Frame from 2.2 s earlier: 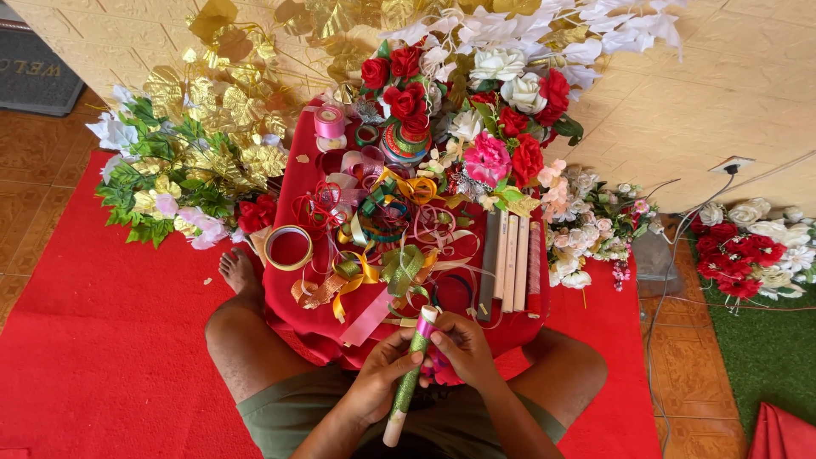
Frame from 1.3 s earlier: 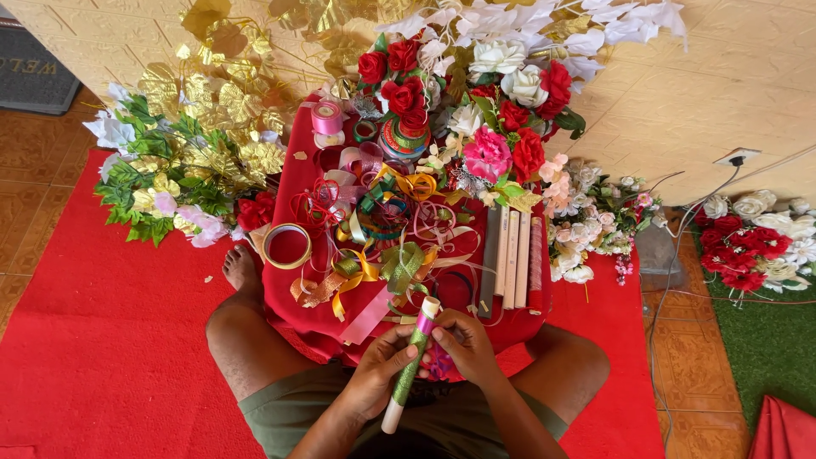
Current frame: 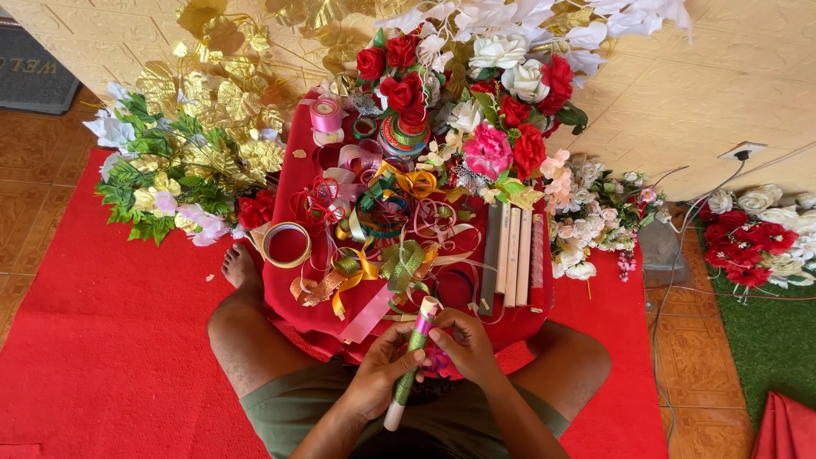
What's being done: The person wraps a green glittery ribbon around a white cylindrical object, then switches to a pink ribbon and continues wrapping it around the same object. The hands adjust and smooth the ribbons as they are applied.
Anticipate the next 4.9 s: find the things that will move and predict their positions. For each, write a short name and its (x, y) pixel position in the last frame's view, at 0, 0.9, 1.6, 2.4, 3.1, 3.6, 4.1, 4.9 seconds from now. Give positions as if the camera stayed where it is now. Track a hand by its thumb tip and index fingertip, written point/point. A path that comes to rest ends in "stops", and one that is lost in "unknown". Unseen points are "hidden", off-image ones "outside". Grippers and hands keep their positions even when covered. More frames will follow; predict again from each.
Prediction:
left hand: (423, 352)/(425, 329) (422, 352)/(426, 332) (419, 348)/(422, 329) (411, 340)/(418, 323) (408, 338)/(412, 320) (412, 343)/(419, 328) (413, 341)/(416, 325) (407, 337)/(422, 326)

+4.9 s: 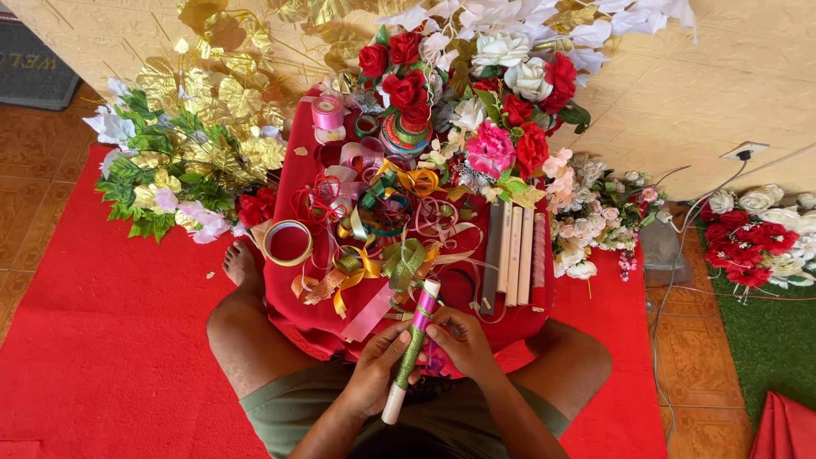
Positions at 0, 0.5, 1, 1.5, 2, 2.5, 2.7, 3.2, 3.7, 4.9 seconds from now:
magenta pink ribbon: (435, 356) (437, 356) (439, 355) (440, 355) (443, 358) (451, 365) (452, 366) (448, 366) (447, 367) (413, 337)
left hand: (409, 336)/(423, 324) (414, 342)/(420, 325) (413, 341)/(422, 326) (411, 339)/(418, 329) (414, 342)/(414, 335) (418, 343)/(412, 343) (417, 340)/(416, 337) (422, 342)/(420, 327) (414, 342)/(417, 332) (408, 331)/(409, 319)
right hand: (428, 328)/(428, 334) (429, 329)/(429, 333) (429, 327)/(429, 332) (429, 329)/(433, 331) (433, 331)/(420, 321) (433, 333)/(425, 320) (431, 336)/(423, 322) (420, 344)/(414, 327) (425, 342)/(435, 346) (421, 335)/(426, 340)

